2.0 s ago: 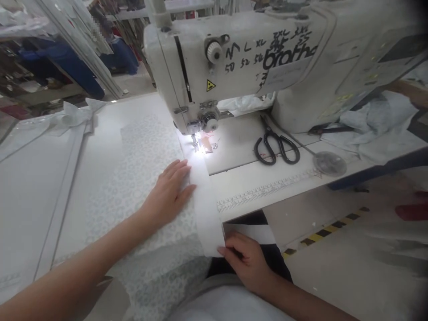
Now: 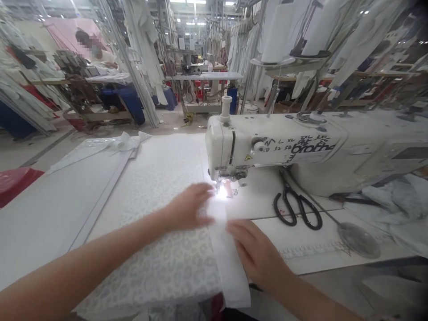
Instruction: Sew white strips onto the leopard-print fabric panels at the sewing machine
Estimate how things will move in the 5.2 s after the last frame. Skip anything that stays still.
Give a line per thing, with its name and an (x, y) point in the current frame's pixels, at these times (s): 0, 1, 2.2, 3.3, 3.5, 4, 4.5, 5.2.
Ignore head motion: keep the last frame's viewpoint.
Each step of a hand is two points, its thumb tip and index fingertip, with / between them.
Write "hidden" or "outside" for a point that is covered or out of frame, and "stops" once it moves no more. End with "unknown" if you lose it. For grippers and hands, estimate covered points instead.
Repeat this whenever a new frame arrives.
leopard-print fabric garment: (160, 241) (170, 243) (171, 246) (165, 214) (168, 208) (168, 184) (168, 170) (155, 225)
white fabric strip: (221, 232) (227, 248) (230, 258) (217, 210) (217, 203) (208, 176) (205, 165) (177, 177)
left hand: (212, 225)/(219, 203) outside outside (212, 233)/(222, 222) (212, 232)/(220, 223) (212, 217)/(219, 210) (209, 200)/(216, 193) unknown
right hand: (243, 249)/(227, 240) outside outside (232, 268)/(225, 274) (228, 245)/(224, 254) (224, 208)/(220, 215) (224, 202)/(217, 196) (237, 199)/(230, 193)

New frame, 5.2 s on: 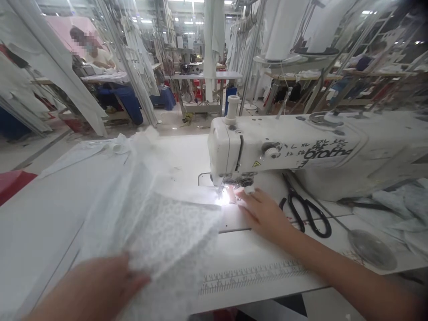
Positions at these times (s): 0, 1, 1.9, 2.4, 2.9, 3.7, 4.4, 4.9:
leopard-print fabric garment: (154, 236) (172, 250) (174, 253) (174, 253) (172, 258) (171, 253) (173, 252) (165, 257)
white fabric strip: (177, 183) (156, 203) (155, 202) (155, 203) (156, 202) (156, 195) (155, 194) (150, 193)
right hand: (243, 206)/(234, 200) (229, 221)/(223, 209) (230, 222)/(224, 209) (231, 223)/(224, 209) (231, 227)/(225, 209) (233, 220)/(227, 202) (234, 216)/(227, 202) (301, 219)/(308, 212)

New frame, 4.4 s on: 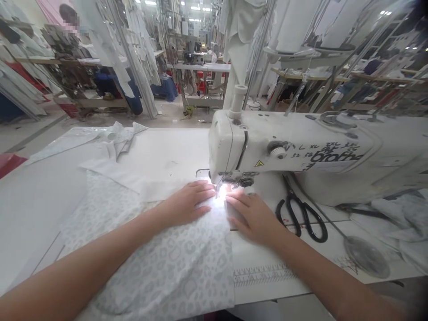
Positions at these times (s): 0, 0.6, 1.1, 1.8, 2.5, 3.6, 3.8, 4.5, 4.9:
leopard-print fabric garment: (164, 250) (156, 253) (99, 320) outside outside outside (94, 304) outside outside
white fabric strip: (148, 188) (143, 187) (128, 240) (131, 317) (136, 309) (128, 276) (129, 253) (130, 279) outside
black scissors: (297, 210) (295, 208) outside outside outside outside (279, 242) (298, 214) (298, 214)
left hand: (211, 207)/(219, 197) (208, 180)/(211, 176) (216, 252)/(208, 247) outside outside (203, 279)/(207, 271) (200, 241)/(201, 232) (201, 280)/(209, 266) unknown
right hand: (230, 216)/(224, 201) (298, 222)/(305, 215) outside outside outside outside (284, 270)/(293, 258) outside unknown

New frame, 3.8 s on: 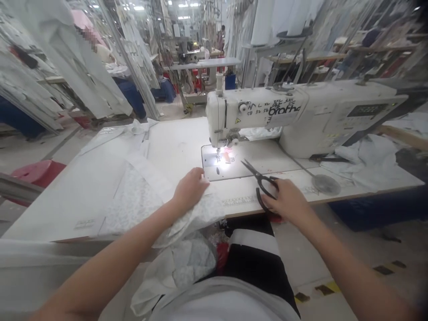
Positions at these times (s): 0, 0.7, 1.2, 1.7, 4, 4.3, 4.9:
leopard-print fabric garment: (150, 210) (155, 207) (148, 222) (159, 234) (161, 273) (146, 203) (185, 211)
white fabric strip: (164, 187) (170, 186) (174, 202) (165, 206) hidden hidden hidden
black scissors: (263, 183) (277, 163) stops
left hand: (207, 181)/(207, 178) (209, 194)/(213, 187) (231, 249)/(226, 243) (216, 222)/(215, 217) unknown
right hand: (263, 192)/(270, 187) (230, 220)/(225, 200) (224, 246)/(234, 234) (224, 219)/(225, 233) (217, 230)/(225, 229) (197, 259)/(204, 253) (207, 244)/(201, 239)

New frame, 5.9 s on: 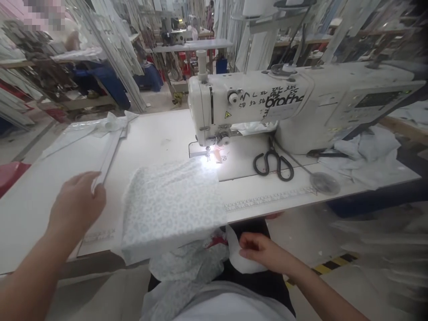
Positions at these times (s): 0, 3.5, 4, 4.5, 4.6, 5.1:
leopard-print fabric garment: (174, 205) (165, 208) (165, 209) (165, 206) (164, 203) (167, 198)
white fabric strip: (241, 256) (210, 202) (210, 203) (209, 203) (209, 201) (214, 201)
left hand: (120, 184)/(127, 185) (207, 171)/(209, 162) (207, 175)/(210, 167) (205, 171)/(207, 160) (206, 168)/(207, 157) (200, 185)/(198, 171)

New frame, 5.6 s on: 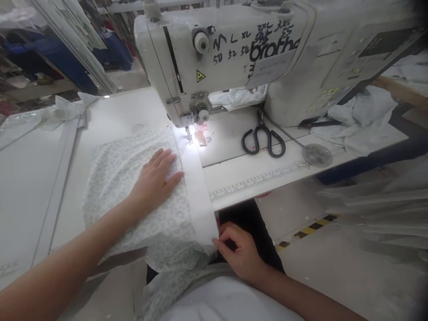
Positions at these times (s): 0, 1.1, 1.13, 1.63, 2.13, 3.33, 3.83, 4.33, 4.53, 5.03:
leopard-print fabric garment: (140, 196) (134, 208) (134, 207) (136, 194) (137, 189) (139, 179) (138, 180) (139, 180) (139, 179) (132, 180)
white fabric strip: (198, 192) (195, 208) (193, 206) (190, 181) (191, 181) (201, 185) (200, 183) (201, 183) (202, 183) (200, 192)
left hand: (181, 173)/(177, 156) (189, 187)/(188, 166) (189, 186)/(188, 165) (182, 152)/(181, 139) (175, 124)/(174, 114) (216, 248)/(227, 248) (217, 249)/(225, 249) (218, 251)/(228, 248) (220, 250)/(227, 248) (184, 191)/(189, 187)
right hand: (218, 239)/(224, 250) (208, 244)/(204, 251) (208, 241)/(203, 249) (198, 182)/(196, 193) (194, 157)/(186, 162) (221, 251)/(227, 260) (223, 248)/(221, 252) (228, 252)/(222, 255) (233, 252)/(226, 258) (221, 246)/(216, 250)

